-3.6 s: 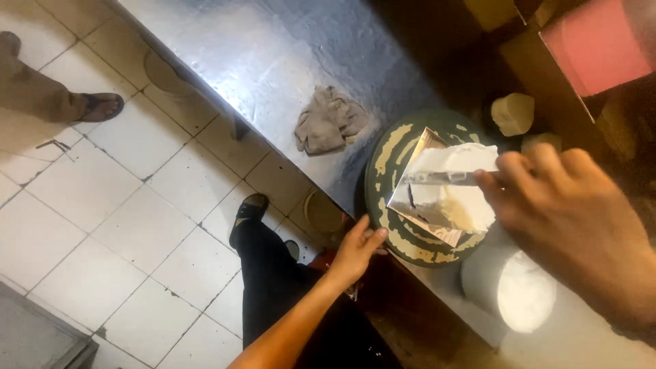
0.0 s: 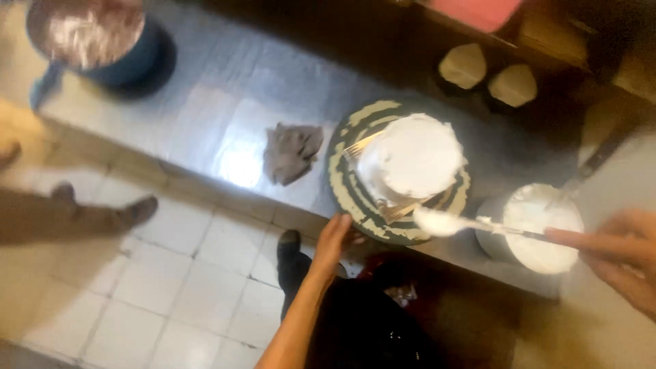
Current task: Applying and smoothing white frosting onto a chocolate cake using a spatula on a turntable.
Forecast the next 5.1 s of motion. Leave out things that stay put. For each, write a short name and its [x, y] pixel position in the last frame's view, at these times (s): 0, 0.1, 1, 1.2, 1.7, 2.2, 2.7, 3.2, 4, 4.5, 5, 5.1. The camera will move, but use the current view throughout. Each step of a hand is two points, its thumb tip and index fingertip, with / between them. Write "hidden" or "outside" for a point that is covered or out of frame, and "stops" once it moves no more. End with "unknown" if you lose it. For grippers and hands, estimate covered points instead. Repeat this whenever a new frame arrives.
metal icing spatula: [502, 230] [512, 226] [485, 230] [479, 231] [459, 229] [452, 231] [446, 229] [442, 227] [440, 226] [438, 224] stops
worn green cake turntable: [399, 172] [397, 174] [385, 165] [401, 174] stops
white frosted cake on gold board: [412, 160] [409, 161] [385, 153] [404, 166] [412, 163] [407, 161] [409, 161] stops
left hand: [345, 220]/[352, 214] [337, 221]/[348, 218] [326, 205]/[329, 204] [344, 218]/[342, 210] [352, 212]/[350, 209] [366, 236]/[363, 238] [361, 217]/[361, 227] [372, 239]/[369, 246] [362, 225]/[362, 231] [375, 250]/[376, 248] [363, 225]/[356, 225] [356, 215]/[352, 214]

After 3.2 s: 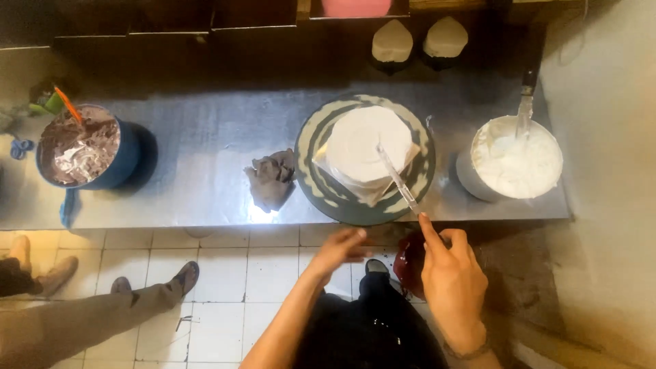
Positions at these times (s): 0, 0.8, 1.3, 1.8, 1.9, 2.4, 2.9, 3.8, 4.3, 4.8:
metal icing spatula: [404, 191] [401, 191] [399, 189] [396, 190] [395, 189] [395, 188] [393, 190] [393, 190] [390, 192] [380, 204]
left hand: [359, 227]/[365, 234] [347, 219]/[353, 224] [366, 235]/[372, 233] [348, 218]/[347, 220] [337, 212]/[340, 212] [357, 226]/[360, 231] [360, 227]/[364, 230] [386, 255]/[391, 257] [383, 253]/[390, 254] [368, 247]/[375, 243]
right hand: [427, 248]/[421, 216] [425, 246]/[417, 215] [421, 245]/[415, 215] [414, 247]/[410, 215] [413, 246]/[410, 215] [413, 245]/[408, 213] [412, 247]/[408, 215] [410, 249]/[408, 217] [407, 249]/[404, 218] [396, 257]/[394, 223]

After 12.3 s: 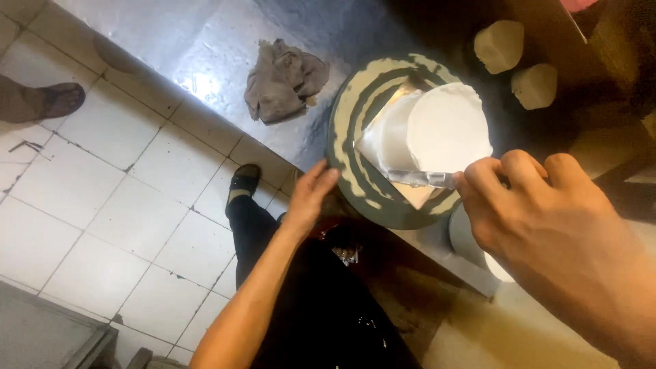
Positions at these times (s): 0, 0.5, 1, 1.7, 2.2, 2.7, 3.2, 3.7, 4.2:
metal icing spatula: hidden hidden [444, 242] [454, 329] [403, 250] [400, 240] [393, 241] [391, 236] [398, 295]
worn green cake turntable: [406, 141] [399, 146] [388, 142] [387, 132] [413, 137] [416, 145] [417, 146] [414, 146] [396, 135]
white frosted cake on gold board: [433, 133] [429, 148] [402, 138] [396, 124] [419, 133] [421, 142] [424, 145] [421, 145] [401, 125]
left hand: [333, 172]/[333, 159] [354, 220]/[357, 205] [329, 216]/[327, 178] [326, 184]/[324, 175] [348, 175]/[345, 168] [349, 173]/[345, 167] [349, 174]/[347, 169] [348, 175]/[346, 170] [326, 180]/[323, 176]

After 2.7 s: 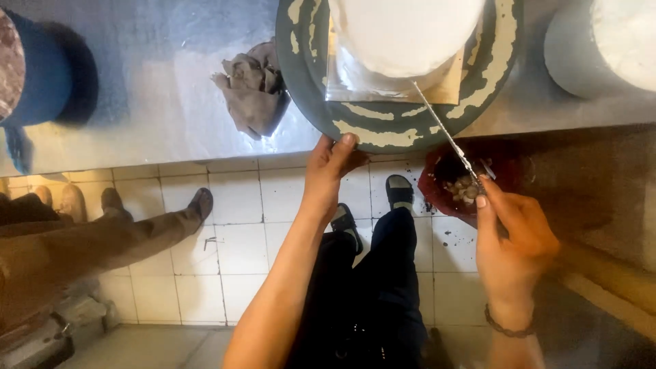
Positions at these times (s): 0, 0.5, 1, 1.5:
metal icing spatula: [461, 156] [455, 161] [446, 158] [524, 206]
worn green cake turntable: [400, 41] [401, 41] [400, 43] [380, 48]
white frosted cake on gold board: [403, 31] [408, 31] [406, 33] [375, 33]
left hand: [349, 135]/[355, 126] [350, 137]/[357, 127] [350, 137]/[357, 128] [341, 156]/[347, 148]
right hand: [483, 199]/[486, 183] [482, 210]/[484, 193] [466, 198]/[470, 177] [523, 248]/[532, 244]

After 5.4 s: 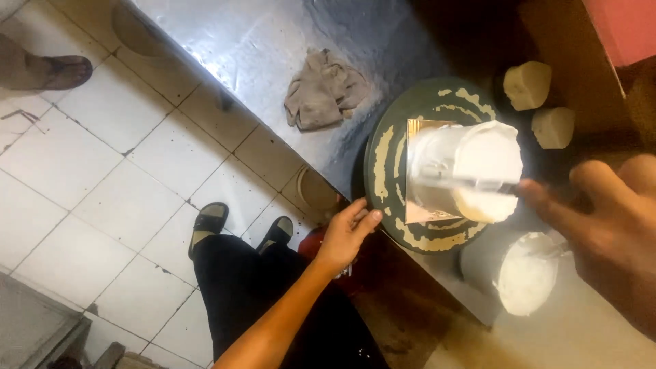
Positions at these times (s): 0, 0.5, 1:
left hand: [377, 214]/[379, 201] [389, 230]/[395, 217] [394, 232]/[402, 225]

